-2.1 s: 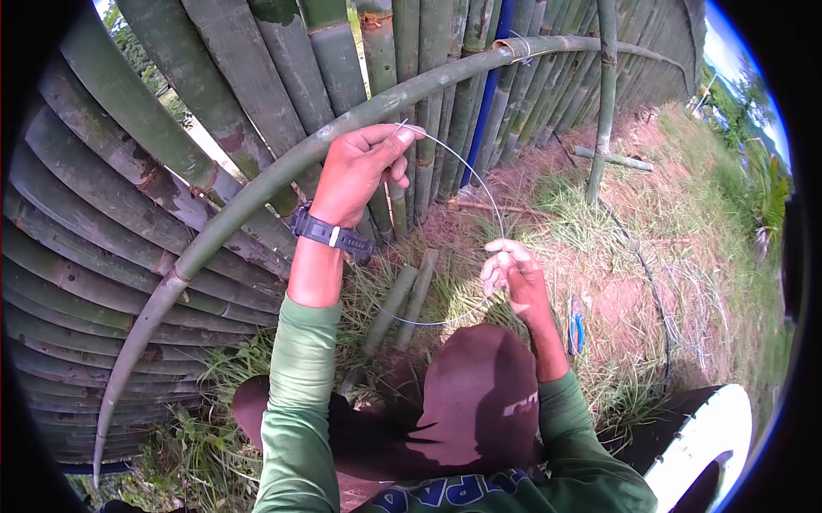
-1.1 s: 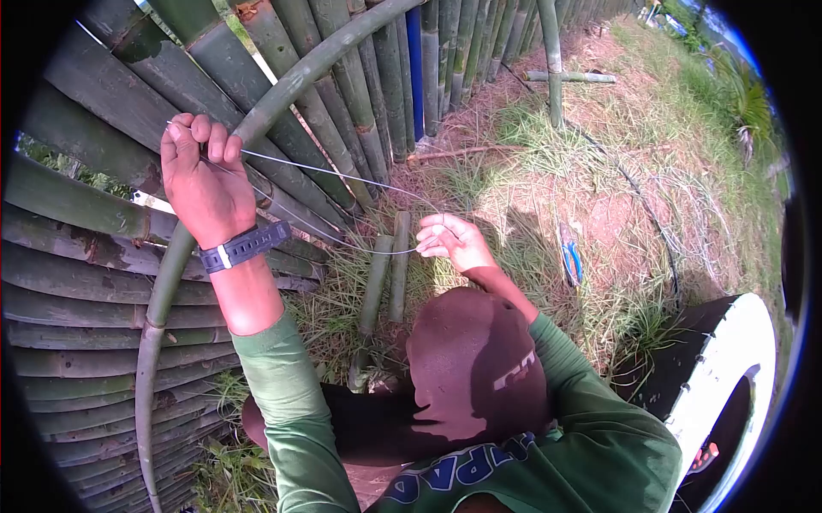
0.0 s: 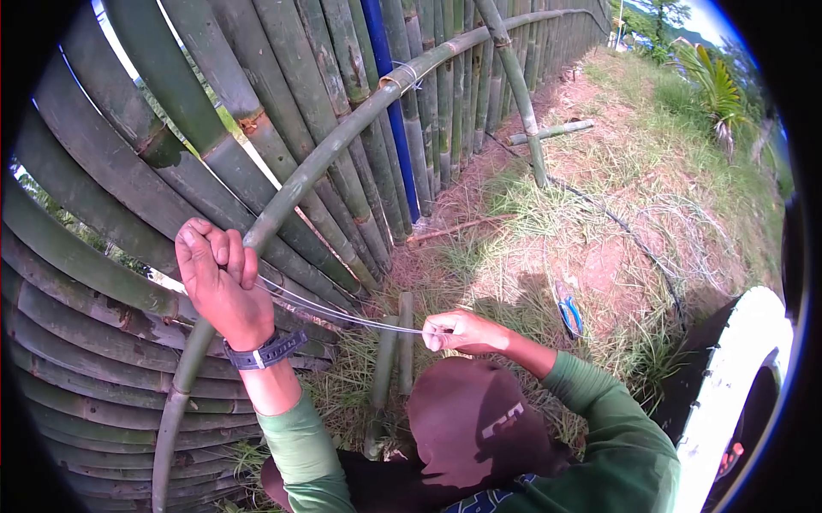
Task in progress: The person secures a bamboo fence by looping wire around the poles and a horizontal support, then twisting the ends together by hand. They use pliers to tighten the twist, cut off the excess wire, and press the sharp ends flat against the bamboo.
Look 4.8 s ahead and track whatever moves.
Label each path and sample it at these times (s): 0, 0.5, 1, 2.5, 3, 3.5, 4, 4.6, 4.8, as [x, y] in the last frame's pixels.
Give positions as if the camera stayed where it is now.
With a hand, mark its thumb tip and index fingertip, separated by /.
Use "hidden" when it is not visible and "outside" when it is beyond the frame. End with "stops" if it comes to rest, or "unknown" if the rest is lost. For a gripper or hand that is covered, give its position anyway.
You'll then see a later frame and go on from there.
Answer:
thin silver tie wire: [337, 314] [472, 295] [425, 298] [376, 322] [326, 285] [280, 364] [295, 365] [329, 363] [328, 371]
left hand: [185, 224]/[205, 220] [477, 286]/[473, 214] [431, 312]/[425, 309] [378, 322]/[394, 337] [331, 288]/[341, 291] [185, 333]/[204, 330] [195, 329]/[192, 323] [283, 328]/[291, 328] [282, 331]/[290, 331]
right hand: [428, 339]/[428, 342] [507, 277]/[516, 303] [456, 248]/[453, 260] [409, 234]/[385, 226] [331, 224]/[323, 196] [322, 369]/[309, 372] [337, 375]/[331, 383] [348, 372]/[343, 381] [344, 379]/[335, 390]

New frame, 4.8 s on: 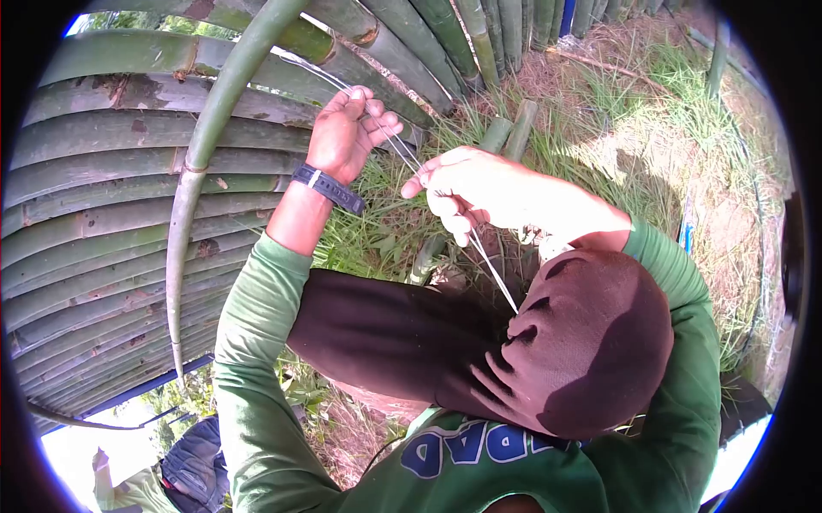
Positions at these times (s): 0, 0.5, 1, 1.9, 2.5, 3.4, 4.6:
thin silver tie wire: [408, 156] [426, 121] [389, 91] [348, 90] [337, 83] [327, 76] [316, 67]
left hand: [358, 90]/[370, 92] [369, 91]/[375, 93] [345, 74]/[357, 84] [353, 93]/[347, 97] [220, 58]/[204, 49] [211, 35]/[178, 24] [232, 47]/[219, 60]
right hand: [428, 174]/[409, 187] [472, 143]/[480, 140] [424, 102]/[437, 114] [366, 101]/[364, 110] [357, 93]/[356, 99] [357, 92]/[354, 97] [356, 92]/[345, 106]

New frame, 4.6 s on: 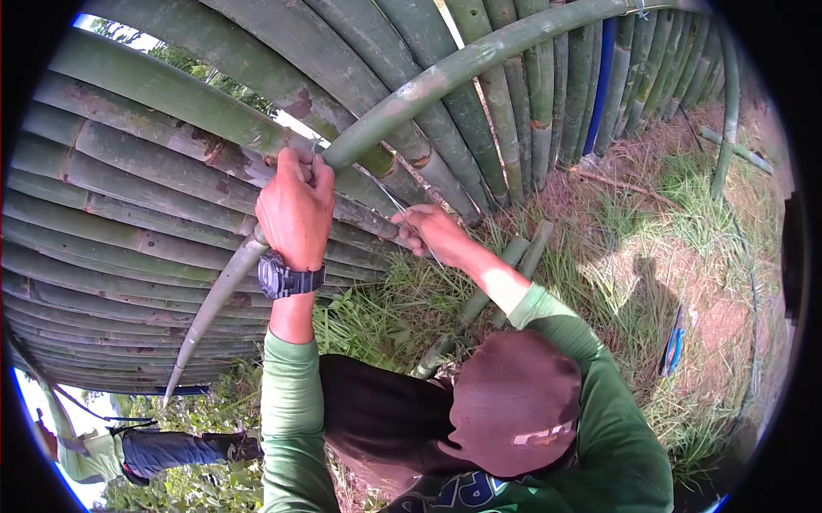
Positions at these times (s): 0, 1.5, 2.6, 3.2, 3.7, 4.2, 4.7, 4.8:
thin silver tie wire: [379, 186] [326, 171] [325, 151] [328, 169] [327, 171] [322, 161] [337, 180] [339, 180]
left hand: [321, 158]/[308, 165] [339, 189]/[353, 204] [367, 204]/[375, 191] [344, 206]/[361, 206] [340, 221]/[339, 194] [301, 186]/[317, 166] [413, 207]/[408, 189] [438, 221]/[439, 204]
right hand: [405, 209]/[393, 218] [350, 199]/[352, 216] [322, 163]/[335, 169] [339, 189]/[351, 194] [358, 190]/[353, 185] [360, 193]/[350, 181] [329, 193]/[308, 202] [328, 204]/[315, 206]

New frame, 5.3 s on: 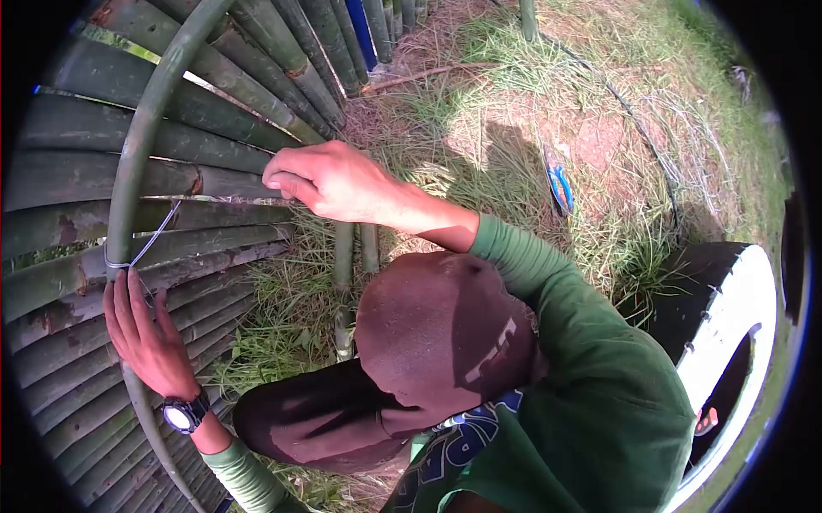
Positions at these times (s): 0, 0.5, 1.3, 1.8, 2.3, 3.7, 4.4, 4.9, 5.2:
thin silver tie wire: [131, 264] [128, 269] [128, 269] [128, 269] [128, 269] [122, 265] [130, 261] [129, 256] [133, 246]
blue-handled pliers: [559, 185] [560, 184] [606, 78] [135, 361] [146, 340] [124, 349] [142, 311] [127, 328] [131, 336]
left hand: [151, 293]/[124, 267] [125, 319]/[129, 288] [164, 331]/[153, 316] [99, 336]/[122, 298] [101, 316]/[128, 284] [130, 326]/[180, 316] [155, 266]/[176, 270] [120, 345]/[119, 337] [126, 342]/[87, 306]
right hand: [283, 181]/[275, 172] [552, 173]/[563, 160] [587, 69]/[611, 69] [211, 312]/[203, 260] [202, 327]/[200, 296] [159, 320]/[179, 348] [165, 291]/[202, 323] [217, 323]/[164, 253] [217, 307]/[163, 250]

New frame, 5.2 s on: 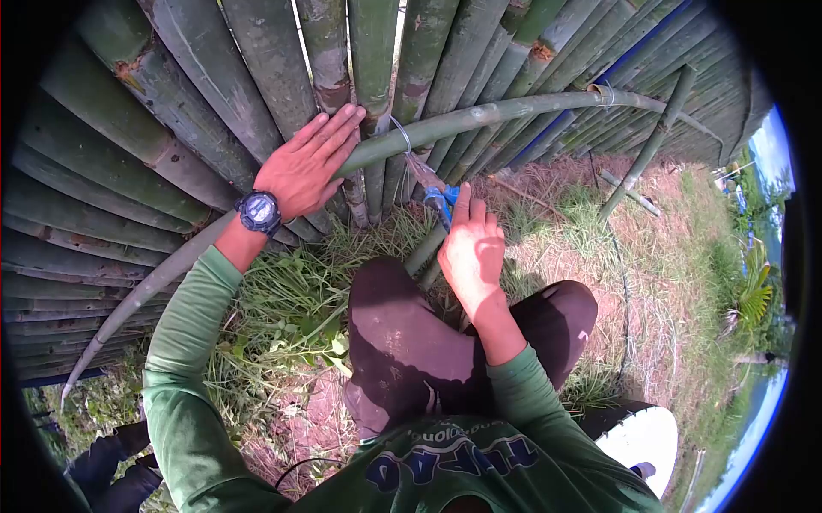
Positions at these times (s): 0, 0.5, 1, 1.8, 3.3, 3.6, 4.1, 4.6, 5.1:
thin silver tie wire: [407, 144] [407, 146] [411, 155] [416, 153] [422, 157] [414, 151] [426, 162] [417, 155] [432, 170]
left hand: [337, 177]/[358, 127] [349, 173]/[363, 131] [318, 155]/[353, 107] [446, 171]/[448, 188] [449, 181]/[453, 198] [448, 176]/[452, 185] [342, 147]/[338, 135] [336, 156]/[334, 144] [425, 169]/[451, 183]
right hand: [455, 231]/[472, 184] [450, 226]/[468, 186] [450, 231]/[458, 212] [441, 221]/[424, 233] [461, 206]/[437, 230] [447, 246]/[465, 214] [451, 231]/[469, 214] [450, 234]/[428, 231] [460, 223]/[440, 239]

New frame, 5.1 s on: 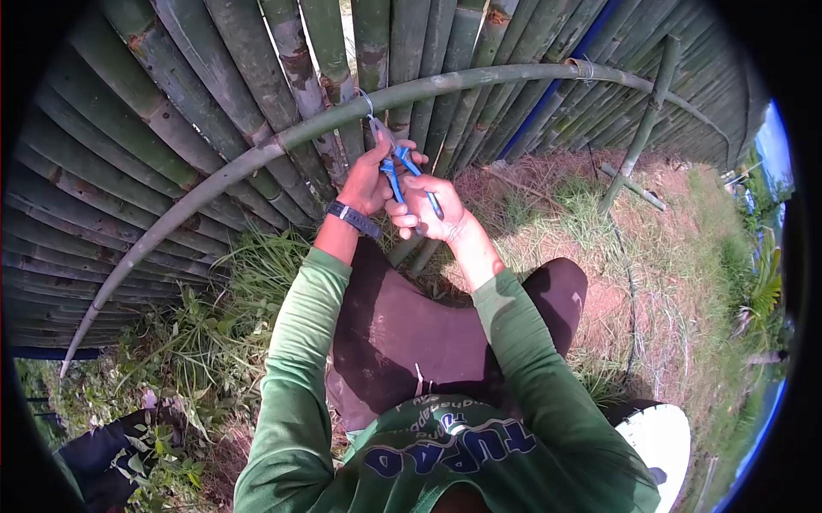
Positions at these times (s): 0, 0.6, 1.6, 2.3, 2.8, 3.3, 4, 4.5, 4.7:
thin silver tie wire: [370, 109] [372, 112] [383, 132] [372, 135] [372, 135] [371, 126] [372, 132] stops
blue-handled pliers: [394, 160] [402, 155] [396, 168] [407, 204] [392, 163] stops
left hand: [383, 127]/[413, 142] [380, 133]/[409, 141] [317, 91]/[320, 54] [365, 171]/[356, 164] [390, 141]/[403, 148] [393, 134]/[404, 142] [395, 140]/[401, 149] [396, 160]/[402, 170] [415, 146]/[416, 159]
right hand: [415, 171]/[394, 187] [415, 182]/[430, 162] [397, 201]/[420, 182] [404, 221]/[395, 209] [399, 179]/[382, 173] [395, 177]/[384, 172] [399, 187]/[418, 168] [410, 188]/[386, 188] [410, 183]/[390, 193]

